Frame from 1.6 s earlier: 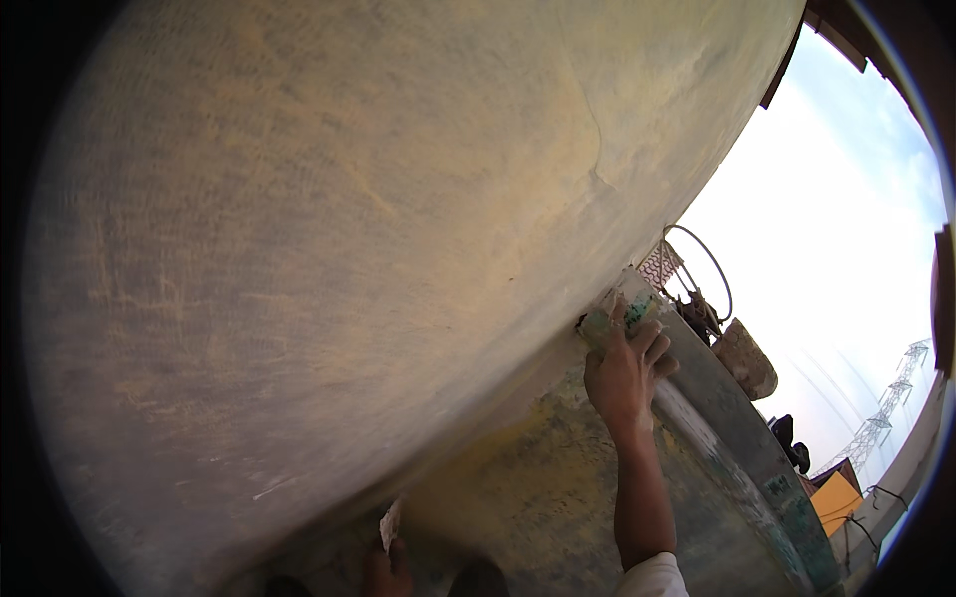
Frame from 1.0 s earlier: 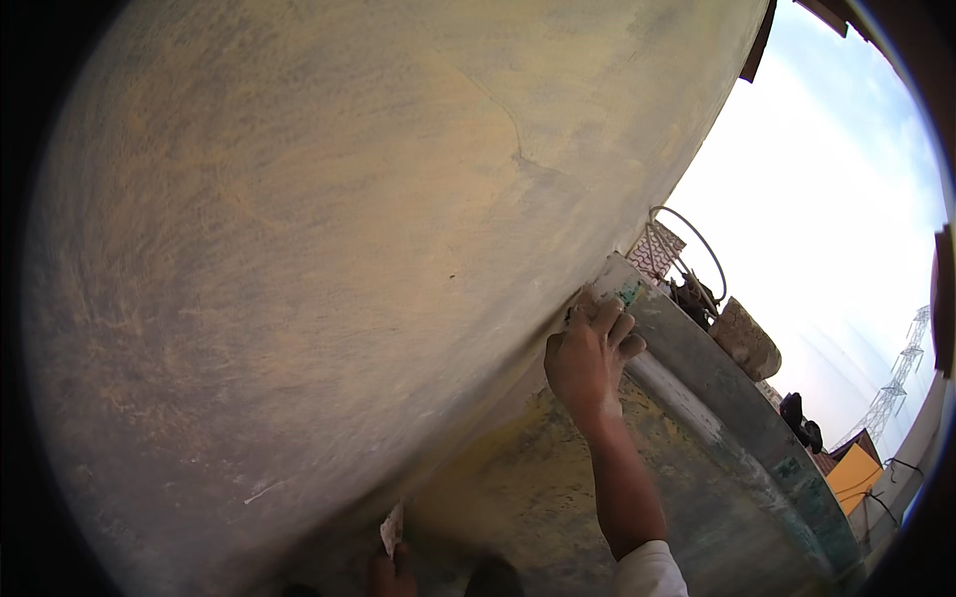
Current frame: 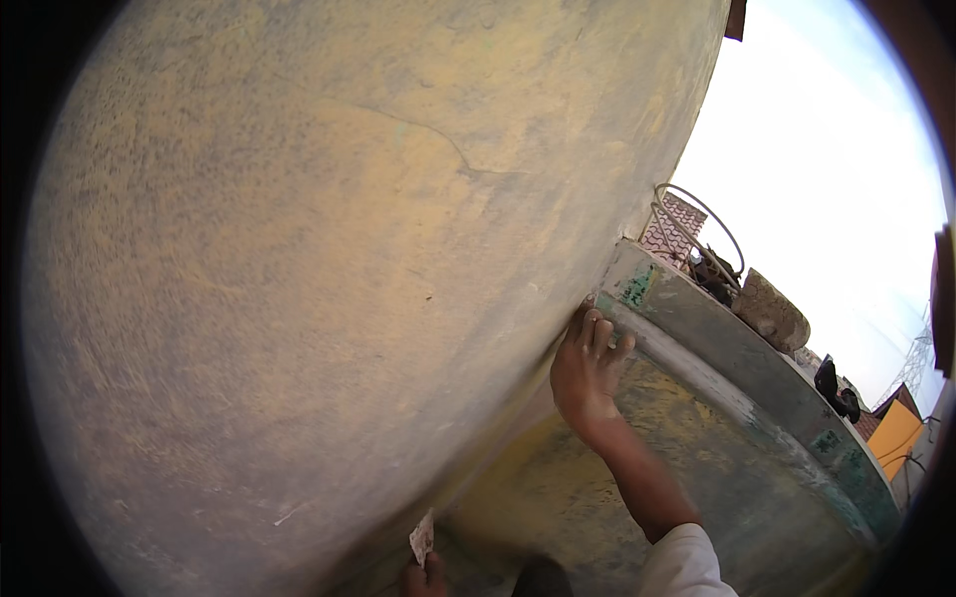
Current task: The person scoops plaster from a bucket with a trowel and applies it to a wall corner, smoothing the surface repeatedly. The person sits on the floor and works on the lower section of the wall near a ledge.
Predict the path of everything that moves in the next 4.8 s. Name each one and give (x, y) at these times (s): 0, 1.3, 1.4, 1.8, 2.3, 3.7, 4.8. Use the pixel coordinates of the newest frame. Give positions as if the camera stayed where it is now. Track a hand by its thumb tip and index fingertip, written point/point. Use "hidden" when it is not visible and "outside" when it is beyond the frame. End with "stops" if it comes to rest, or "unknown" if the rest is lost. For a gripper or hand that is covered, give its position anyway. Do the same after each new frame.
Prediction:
plaster-covered putty knife: (421, 542) (409, 533) (406, 530) (417, 526) (422, 532) (533, 545) (445, 554)
left hand: (431, 558)/(433, 574) (418, 549)/(430, 558) (420, 549)/(424, 552) (427, 546)/(431, 550) (434, 549)/(439, 555) (515, 544)/(547, 529) (427, 550)/(452, 535)
right hand: (582, 344)/(590, 298) (569, 349)/(583, 303) (568, 361)/(577, 313) (597, 315)/(613, 259) (604, 304)/(613, 256) (578, 596)/(539, 547) outside/(469, 573)

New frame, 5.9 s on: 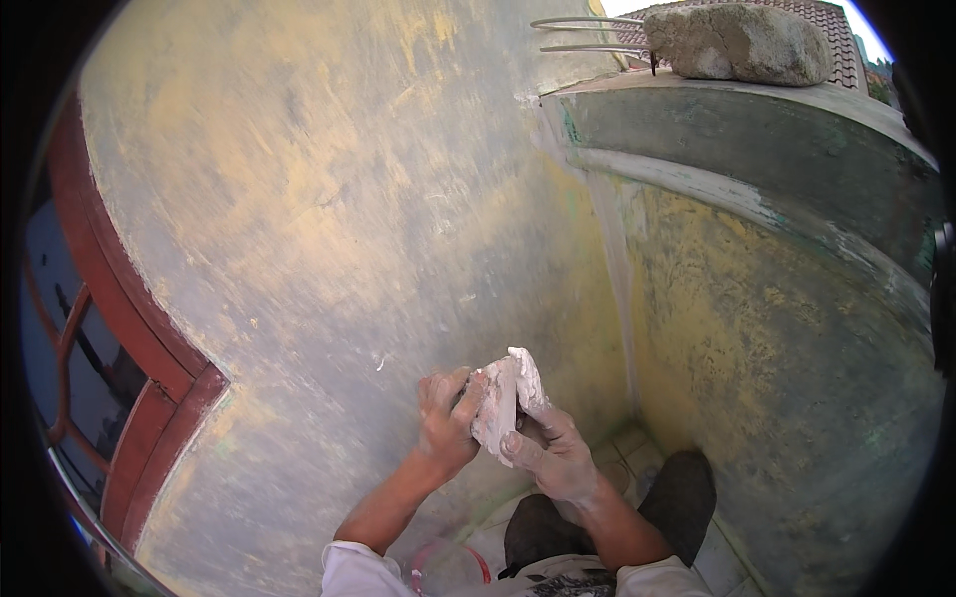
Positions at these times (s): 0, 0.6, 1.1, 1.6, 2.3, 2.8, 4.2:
plaster-covered putty knife: (493, 409) (450, 419) (451, 435) (473, 396) (513, 397) (539, 407) (522, 365)
left hand: (491, 402)/(477, 374) (446, 441)/(464, 427) (472, 454)/(458, 436) (472, 406)/(502, 398) (482, 400)/(529, 394) (504, 407)/(549, 405) (524, 373)/(509, 368)
right hand: (505, 441)/(491, 395) (526, 457)/(488, 398) (494, 480)/(473, 447) (515, 431)/(512, 365) (528, 404)/(532, 331) (547, 422)/(559, 377) (547, 450)/(527, 374)

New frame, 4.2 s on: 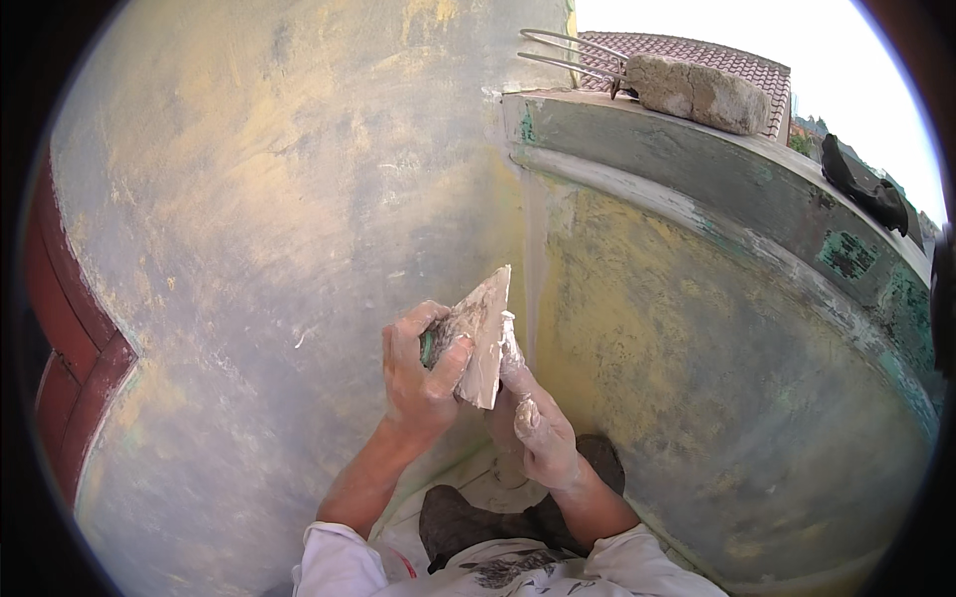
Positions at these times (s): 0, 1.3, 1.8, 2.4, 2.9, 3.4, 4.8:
plaster-covered putty knife: (472, 337) (458, 378) (482, 399) (485, 388) (484, 388) (488, 391) (496, 391)
left hand: (469, 347)/(466, 337) (430, 383)/(454, 374) (468, 412)/(473, 400) (477, 401)/(479, 388) (477, 400)/(476, 391) (480, 406)/(481, 390) (491, 407)/(491, 391)
right hand: (520, 410)/(478, 346) (514, 424)/(494, 380) (526, 269)/(527, 211) (561, 144)/(548, 102) (572, 75)/(556, 64) (558, 129)/(536, 93) (549, 129)/(550, 87)

